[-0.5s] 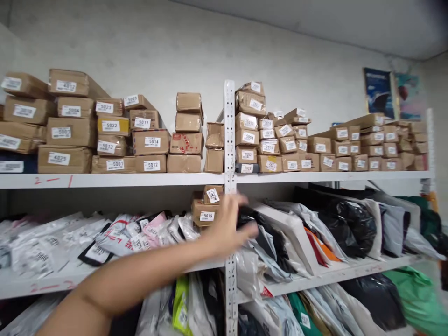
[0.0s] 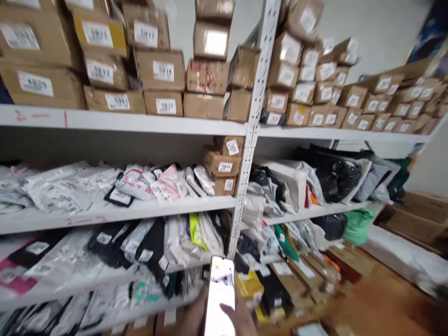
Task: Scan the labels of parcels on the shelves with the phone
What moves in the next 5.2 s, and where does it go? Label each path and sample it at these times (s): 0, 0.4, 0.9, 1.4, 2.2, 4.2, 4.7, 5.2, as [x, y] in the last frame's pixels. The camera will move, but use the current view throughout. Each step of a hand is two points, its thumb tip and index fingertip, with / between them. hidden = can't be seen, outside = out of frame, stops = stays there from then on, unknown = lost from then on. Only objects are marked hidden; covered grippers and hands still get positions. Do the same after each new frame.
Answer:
smartphone: [221, 299] [131, 335] outside outside outside hidden hidden [198, 198]
small white plastic mailer: [191, 182] [191, 182] [191, 182] [191, 182] [191, 182] [188, 189] [184, 189] [182, 191]
left hand: [212, 276]/[233, 271] [116, 316]/[150, 323] outside outside/[75, 323] outside/[80, 328] [192, 180]/[189, 173] [176, 181]/[182, 182] [185, 178]/[182, 176]
right hand: [217, 297]/[215, 282] [131, 327]/[149, 302] outside/[75, 328] outside/[75, 322] outside/[72, 334] unknown

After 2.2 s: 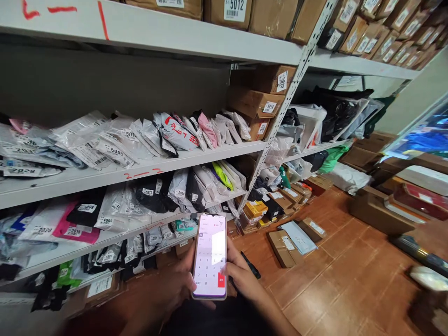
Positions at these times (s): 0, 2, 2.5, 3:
smartphone: [211, 256] hidden hidden [247, 139]
small white plastic mailer: [219, 132] [218, 137] [215, 138] [213, 140]
left hand: [194, 290]/[200, 235] [234, 123]/[225, 117] [218, 126]/[223, 127] [225, 123]/[221, 121]

